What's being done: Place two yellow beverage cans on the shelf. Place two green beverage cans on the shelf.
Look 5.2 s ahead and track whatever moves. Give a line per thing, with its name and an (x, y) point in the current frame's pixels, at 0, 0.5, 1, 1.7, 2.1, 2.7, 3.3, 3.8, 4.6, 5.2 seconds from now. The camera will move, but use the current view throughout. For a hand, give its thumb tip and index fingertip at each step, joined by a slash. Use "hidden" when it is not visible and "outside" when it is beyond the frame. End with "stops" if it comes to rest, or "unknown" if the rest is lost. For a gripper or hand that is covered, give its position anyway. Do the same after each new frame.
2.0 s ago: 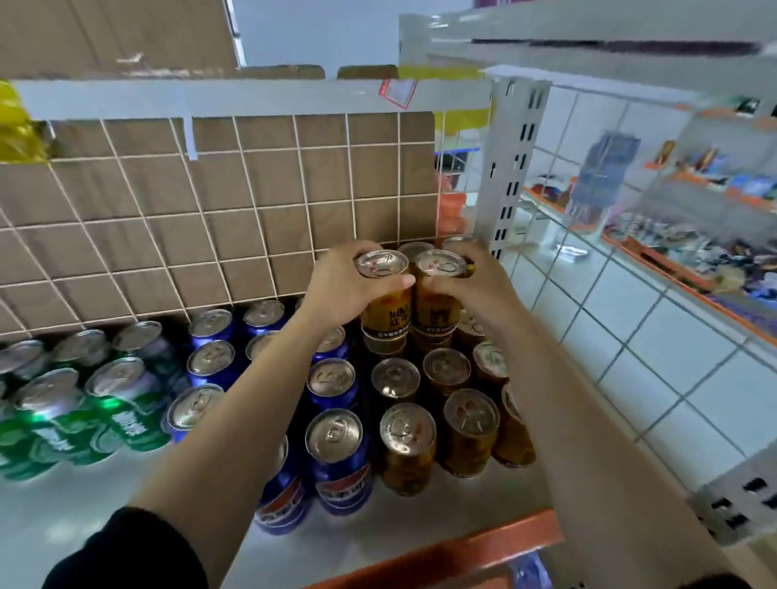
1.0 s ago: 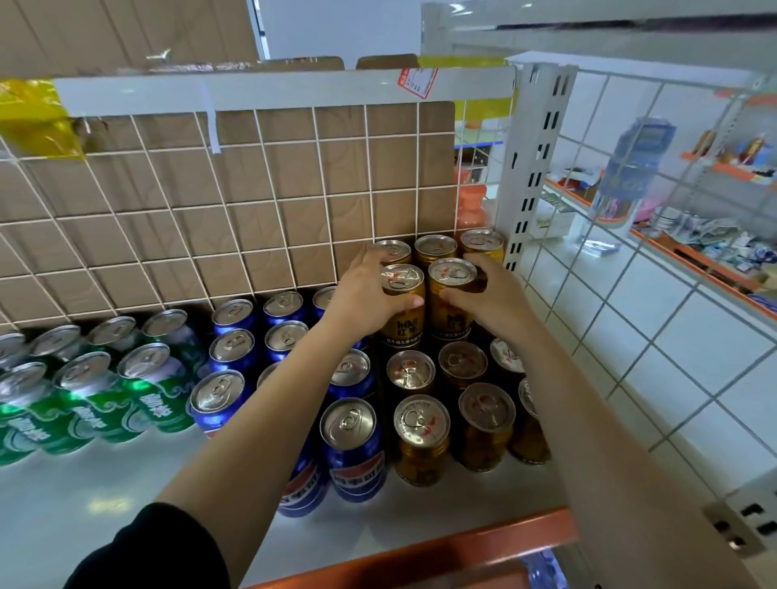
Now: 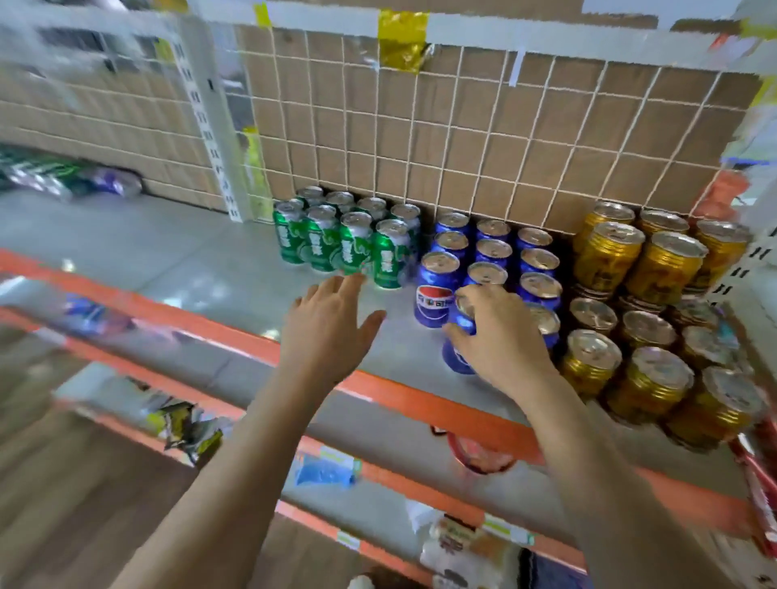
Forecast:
left hand: (381, 308)/(359, 272) (34, 374)/(3, 351) outside outside outside outside outside outside outside outside
right hand: (446, 322)/(459, 293) (207, 333)/(216, 302) (72, 314)/(70, 290) outside outside outside outside outside/(1, 162) outside outside

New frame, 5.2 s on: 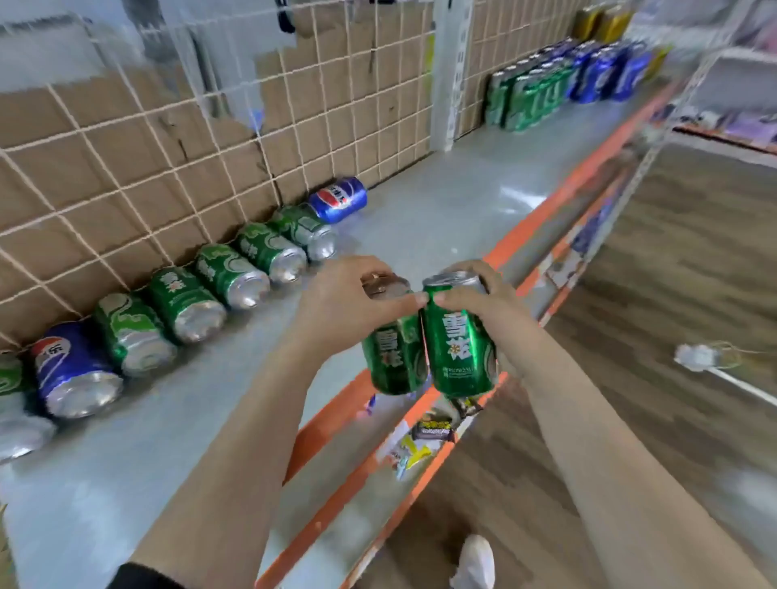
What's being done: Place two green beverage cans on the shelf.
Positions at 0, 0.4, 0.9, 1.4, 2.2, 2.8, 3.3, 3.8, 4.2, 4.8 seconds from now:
green beverage can: (393, 340) (582, 294) (626, 205) (628, 140) (580, 102) (563, 102) stops
green beverage can: (459, 336) (645, 286) (680, 193) (670, 134) (612, 92) (590, 84) (583, 82) (579, 85) (578, 86) (581, 92)
left hand: (434, 297)/(401, 288) (645, 241)/(586, 244) (682, 160)/(642, 171) (671, 105)/(644, 108) (604, 68)/(575, 75) (579, 71)/(552, 79) (581, 75)/(556, 65) (580, 76)/(558, 68) (579, 75)/(555, 70) (584, 83)/(554, 68)
right hand: (434, 301)/(441, 281) (629, 240)/(632, 232) (677, 160)/(675, 158) (672, 115)/(671, 104) (614, 80)/(603, 70) (595, 74)/(583, 71) (587, 73)/(580, 67) (583, 72)/(568, 66) (583, 73)/(565, 65) (589, 69)/(572, 52)

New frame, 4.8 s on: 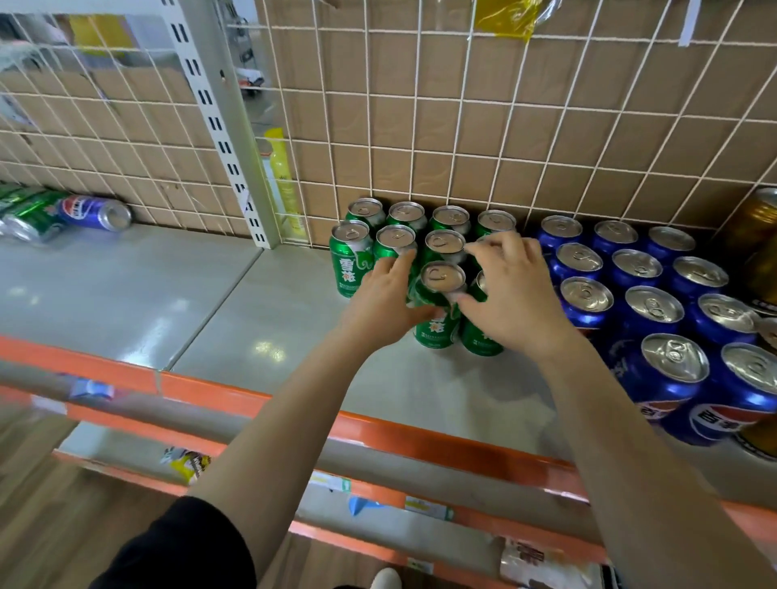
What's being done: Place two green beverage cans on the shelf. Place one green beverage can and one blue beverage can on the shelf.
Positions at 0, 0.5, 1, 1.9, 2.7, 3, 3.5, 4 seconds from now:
left hand: (443, 308)/(411, 245) (175, 380)/(137, 343) outside outside outside outside outside outside
right hand: (457, 291)/(465, 242) (210, 374)/(211, 330) (7, 422)/(38, 377) outside outside outside outside outside

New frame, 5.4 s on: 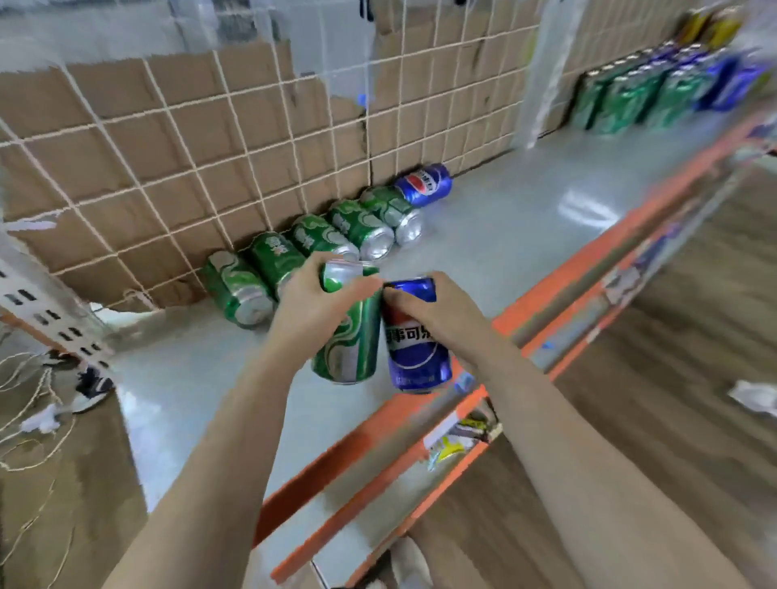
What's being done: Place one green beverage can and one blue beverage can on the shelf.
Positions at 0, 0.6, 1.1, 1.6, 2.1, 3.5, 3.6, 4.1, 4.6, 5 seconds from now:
green beverage can: (348, 322) (683, 304) outside outside outside (760, 74) (758, 75) (753, 77) (756, 76) (725, 87)
blue Pepsi can: (415, 335) (734, 343) outside outside outside (722, 87) (722, 86) (719, 87) (725, 85) (725, 77)
left hand: (377, 273)/(357, 261) (732, 279)/(725, 269) outside outside outside (741, 78)/(731, 70) (739, 79)/(726, 72) (730, 78)/(717, 75) (738, 71)/(704, 79) (697, 85)/(676, 86)
right hand: (379, 288)/(399, 290) (721, 300)/(743, 288) outside outside outside (737, 76)/(717, 65) (737, 74)/(717, 65) (735, 75)/(714, 65) (731, 69)/(716, 54) (717, 80)/(698, 66)

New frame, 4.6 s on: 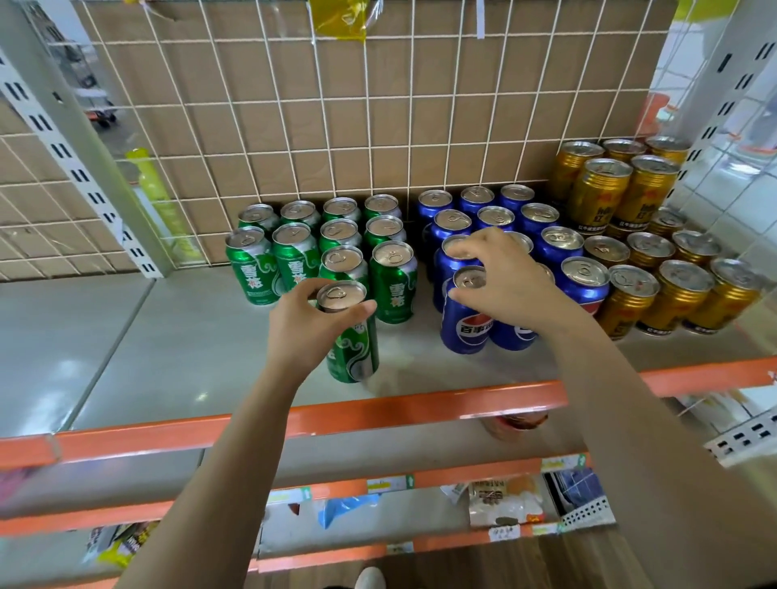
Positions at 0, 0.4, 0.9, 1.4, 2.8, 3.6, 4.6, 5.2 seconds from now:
green beverage can: (348, 333) (292, 325) (294, 289) (299, 291) stops
blue Pepsi can: (467, 312) (482, 302) stops
left hand: (380, 303)/(347, 288) (316, 295)/(280, 282) (318, 257)/(266, 254) (302, 293)/(291, 244) outside outside outside outside
right hand: (448, 289)/(444, 248) (367, 300)/(359, 261) (354, 275)/(346, 242) (344, 270)/(341, 238) outside outside outside outside

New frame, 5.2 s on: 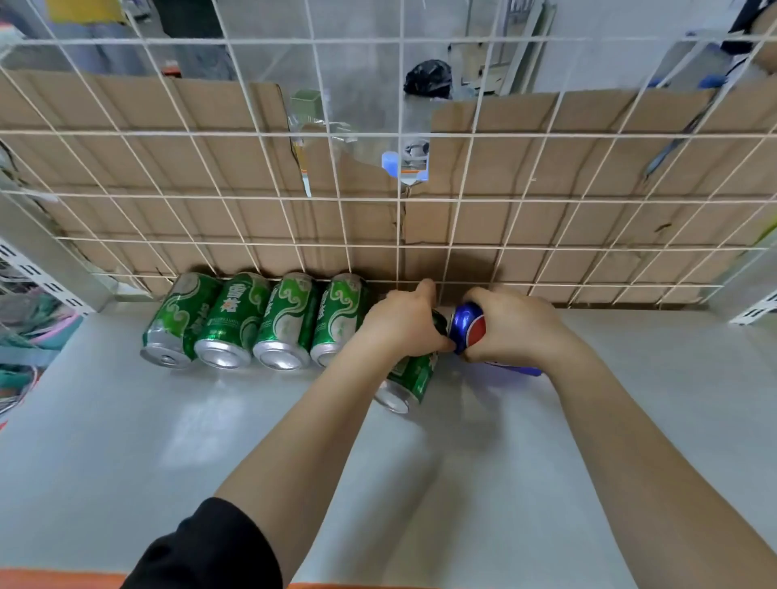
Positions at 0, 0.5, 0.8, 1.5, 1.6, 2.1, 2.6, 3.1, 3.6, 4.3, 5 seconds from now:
green beverage can: (410, 370) (484, 389) (592, 449) outside outside outside outside outside outside outside outside
blue Pepsi can: (483, 334) (559, 379) (669, 447) outside outside outside outside outside outside outside outside
left hand: (454, 345)/(430, 298) (515, 365)/(493, 322) (625, 433)/(635, 401) outside outside outside outside outside outside outside outside
right hand: (458, 352)/(461, 307) (540, 367)/(539, 320) (666, 404)/(689, 393) outside outside outside outside outside outside outside outside

